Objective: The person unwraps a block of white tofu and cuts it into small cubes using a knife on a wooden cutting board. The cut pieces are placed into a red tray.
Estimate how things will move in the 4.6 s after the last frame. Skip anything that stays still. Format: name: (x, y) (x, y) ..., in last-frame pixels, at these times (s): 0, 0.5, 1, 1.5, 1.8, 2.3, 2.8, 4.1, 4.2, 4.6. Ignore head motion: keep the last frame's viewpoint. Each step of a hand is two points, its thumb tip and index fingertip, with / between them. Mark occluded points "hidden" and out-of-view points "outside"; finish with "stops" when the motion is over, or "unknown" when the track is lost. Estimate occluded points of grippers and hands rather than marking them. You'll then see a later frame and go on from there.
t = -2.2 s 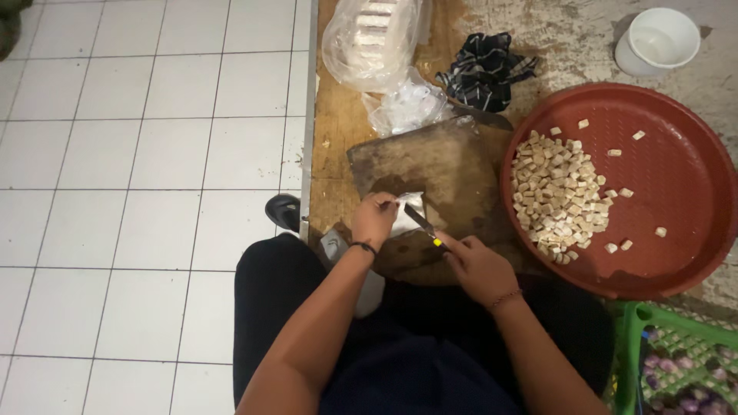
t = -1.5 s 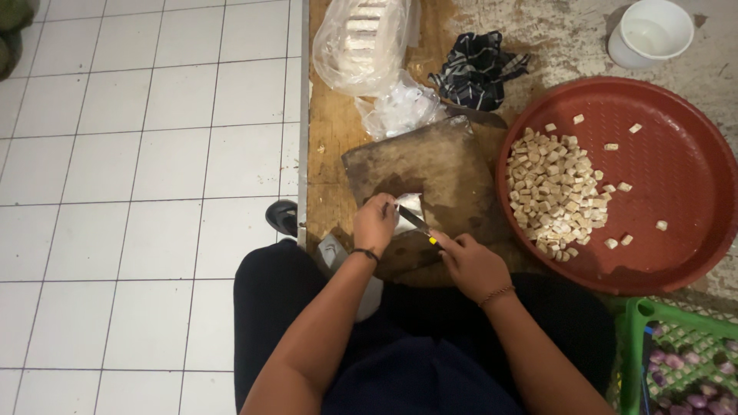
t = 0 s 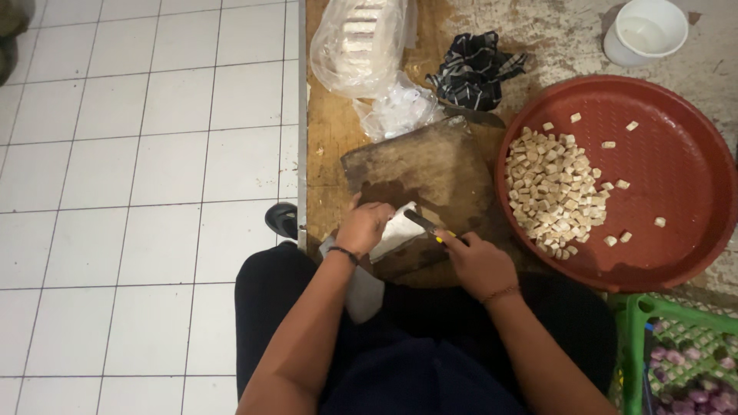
knife with black and yellow handle: (438, 235) (451, 226) (449, 231) (486, 203) stops
white tofu block: (395, 231) (388, 228) (415, 227) (434, 217) (435, 216) (439, 220) (435, 225) (422, 229) stops
clear plastic tofu wrapper: (395, 231) (388, 227) (415, 225) (435, 216) (436, 215) (439, 219) (437, 223) (424, 230) stops
left hand: (382, 218)/(390, 216) (373, 213)/(374, 211) (402, 214)/(403, 213) (431, 220)/(432, 220) (429, 220)/(432, 218) (434, 225)/(436, 224) (435, 237)/(436, 236) (431, 258)/(437, 209) (428, 258)/(433, 205) (429, 260)/(428, 206)
right hand: (451, 255)/(439, 235) (453, 238)/(449, 216) (438, 230)/(438, 210) (443, 224)/(446, 206) (443, 224)/(445, 206) (446, 223)/(449, 207) (453, 222)/(456, 210) (429, 239)/(432, 235) (427, 243)/(429, 234) (426, 245)/(431, 243)

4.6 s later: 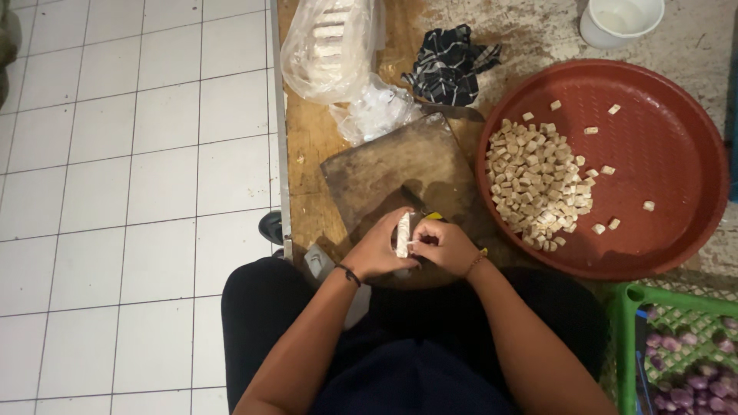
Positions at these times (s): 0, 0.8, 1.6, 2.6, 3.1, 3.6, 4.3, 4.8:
knife with black and yellow handle: (432, 216) (432, 216) (406, 216) (399, 252) (387, 261) (389, 249) (385, 259) (401, 244)
white tofu block: (404, 235) (404, 230) (368, 217) (390, 211) (370, 215) (377, 211) (365, 215) (384, 212)
clear plastic tofu wrapper: (406, 237) (409, 233) (366, 213) (388, 211) (368, 212) (375, 210) (364, 213) (386, 213)
left hand: (415, 263)/(411, 208) (409, 252)/(412, 209) (349, 204)/(350, 200) (377, 211)/(377, 204) (355, 202)/(353, 198) (364, 209)/(364, 206) (345, 202)/(344, 197) (386, 206)/(382, 196)
right hand: (412, 248)/(417, 245) (419, 233)/(418, 232) (428, 233)/(417, 202) (413, 261)/(404, 231) (412, 271)/(396, 242) (405, 260)/(397, 232) (405, 270)/(393, 243) (409, 259)/(405, 226)

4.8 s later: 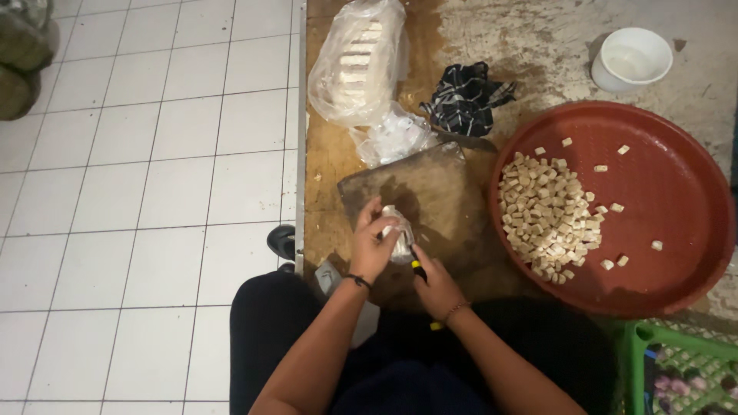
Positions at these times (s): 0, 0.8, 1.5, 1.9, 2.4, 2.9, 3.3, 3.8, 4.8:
knife with black and yellow handle: (416, 265) (421, 261) (382, 291) (358, 313) (423, 286) (427, 248) (428, 235) (407, 209) (407, 209)
white tofu block: (398, 233) (400, 235) (350, 247) (316, 258) (303, 252) (348, 260) (359, 266) (376, 271) (384, 255)
clear plastic tofu wrapper: (399, 234) (401, 236) (355, 249) (321, 259) (307, 254) (350, 262) (361, 269) (377, 274) (384, 262)
left hand: (399, 227)/(397, 218) (404, 247)/(361, 208) (337, 241)/(333, 216) (314, 261)/(290, 231) (283, 244)/(286, 221) (329, 246)/(349, 232) (344, 250)/(365, 241) (372, 260)/(387, 240) (382, 254)/(392, 235)
right hand: (418, 280)/(416, 248) (422, 273)/(413, 243) (393, 301)/(381, 256) (372, 316)/(364, 276) (433, 294)/(434, 257) (428, 258)/(430, 225) (433, 250)/(432, 223) (382, 278)/(393, 275) (402, 239)/(399, 225)

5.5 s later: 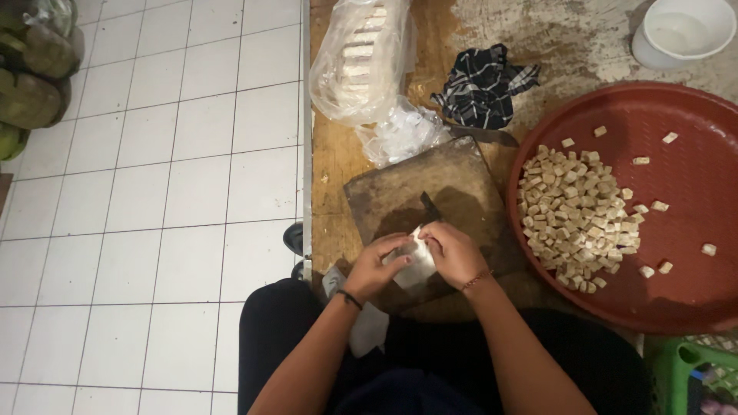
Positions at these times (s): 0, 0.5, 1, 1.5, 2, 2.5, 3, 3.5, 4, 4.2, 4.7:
clear plastic tofu wrapper: (414, 261) (419, 251) (418, 251) (420, 255) (426, 256) (428, 254) (417, 257) (420, 260) (422, 262) (418, 263) (414, 265)
left hand: (413, 261)/(413, 239) (417, 257)/(409, 251) (417, 263)/(411, 257) (416, 255)/(413, 249) (420, 252)/(418, 249) (422, 242)/(415, 227) (410, 239)/(412, 230) (402, 233)/(408, 230) (404, 232)/(409, 235) (404, 231)/(409, 234) (412, 237)/(417, 237)

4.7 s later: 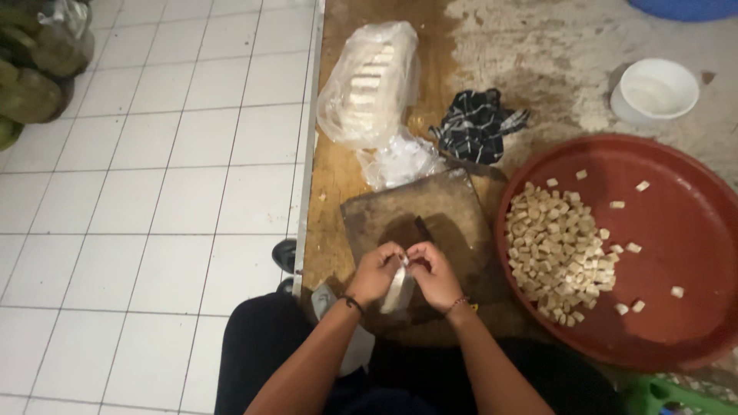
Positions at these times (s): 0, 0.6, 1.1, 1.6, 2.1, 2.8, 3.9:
white tofu block: (395, 289) (407, 275) (406, 280) (400, 306) (422, 348) (370, 298) (396, 297)
clear plastic tofu wrapper: (399, 287) (408, 272) (418, 276) (418, 291) (431, 334) (391, 279) (435, 290)
left hand: (399, 259)/(403, 260) (412, 278)/(397, 245) (405, 297)/(408, 260) (400, 319)/(404, 293) (379, 387)/(414, 385) (341, 298)/(361, 291) (375, 321)/(382, 292)
right hand: (409, 266)/(407, 257) (414, 267)/(414, 253) (430, 259)/(430, 252) (430, 274)/(428, 267) (463, 285)/(435, 296) (410, 301)/(403, 285) (457, 268)/(449, 268)

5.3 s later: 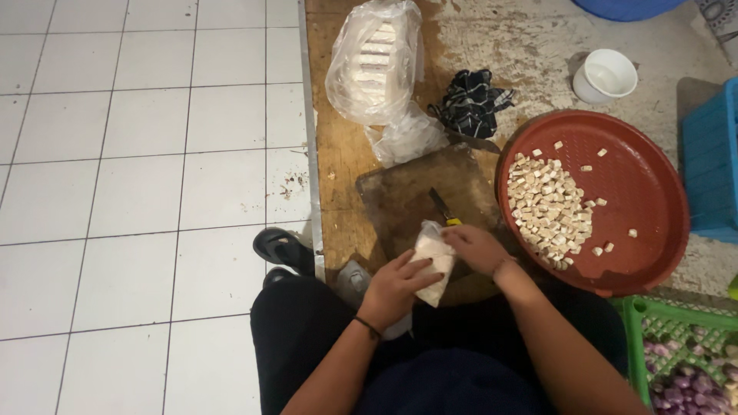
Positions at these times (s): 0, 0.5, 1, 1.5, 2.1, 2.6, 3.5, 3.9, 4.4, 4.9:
knife with black and yellow handle: (452, 221) (452, 221) (452, 221) (452, 221) (452, 221) (441, 229) (434, 238) (436, 225) stops
white tofu block: (432, 266) (439, 267) (400, 250) (396, 251) (400, 255) (389, 250) (382, 228) (393, 221) (377, 223) (388, 218)
clear plastic tofu wrapper: (434, 240) (444, 238) (471, 221) (426, 127) (404, 130) stops
left hand: (414, 284)/(439, 275) (421, 285)/(445, 279) (397, 259)/(394, 241) (388, 255)/(387, 248) (393, 258)/(392, 249) (380, 253)/(380, 246) (383, 231)/(352, 210) (412, 245)/(399, 201) (386, 207)/(377, 202) (389, 236)/(378, 199)
right hand: (446, 237)/(442, 233) (450, 222)/(451, 222) (477, 212)/(473, 215) (434, 138)/(433, 133) (414, 147)/(419, 138) (450, 256)/(449, 226) (434, 255)/(430, 227) (434, 244)/(430, 217) (436, 238)/(434, 212) (434, 242)/(428, 216)

